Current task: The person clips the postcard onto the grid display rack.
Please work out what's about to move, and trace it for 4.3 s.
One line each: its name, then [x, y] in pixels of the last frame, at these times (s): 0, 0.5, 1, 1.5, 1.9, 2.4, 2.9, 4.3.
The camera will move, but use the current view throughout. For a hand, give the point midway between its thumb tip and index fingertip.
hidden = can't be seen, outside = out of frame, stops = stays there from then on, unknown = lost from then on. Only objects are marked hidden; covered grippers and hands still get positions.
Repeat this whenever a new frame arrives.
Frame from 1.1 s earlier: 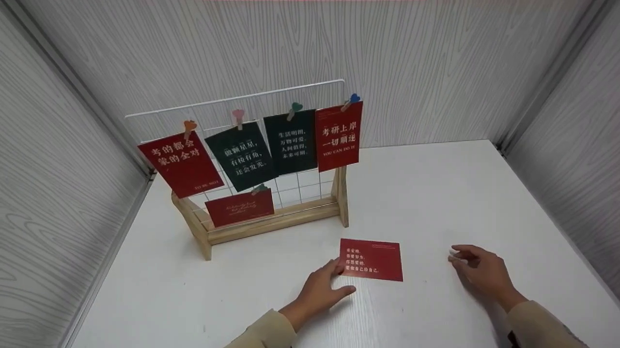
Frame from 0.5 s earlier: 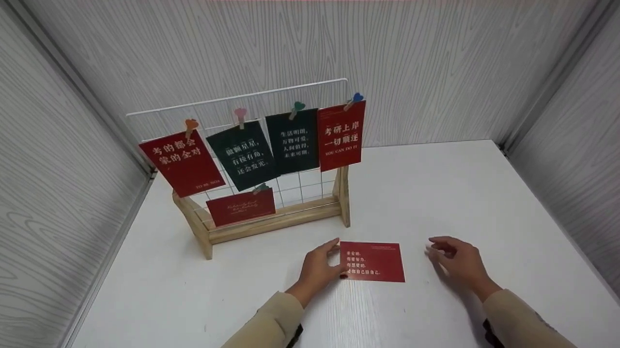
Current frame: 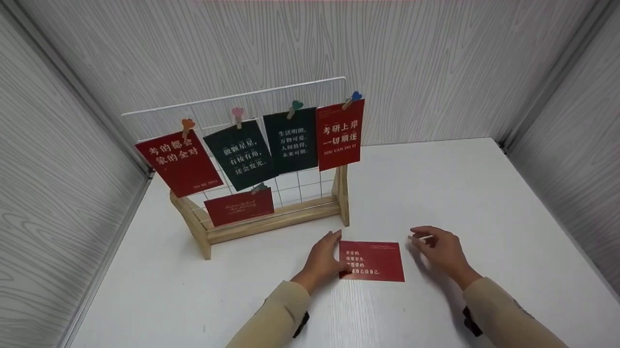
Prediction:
red postcard with four lines of white text: [371, 261] [370, 260] [356, 256] [329, 243] [315, 227] [305, 209] [307, 199] [305, 195]
small wooden clip: [414, 238] [393, 230] [370, 223] [354, 212] [339, 201] [333, 187] [330, 178] [324, 175]
left hand: [342, 243] [342, 244] [329, 242] [304, 230] [289, 215] [279, 197] [282, 189] [281, 185]
right hand: [408, 231] [386, 225] [364, 219] [348, 208] [337, 195] [333, 178] [330, 169] [321, 168]

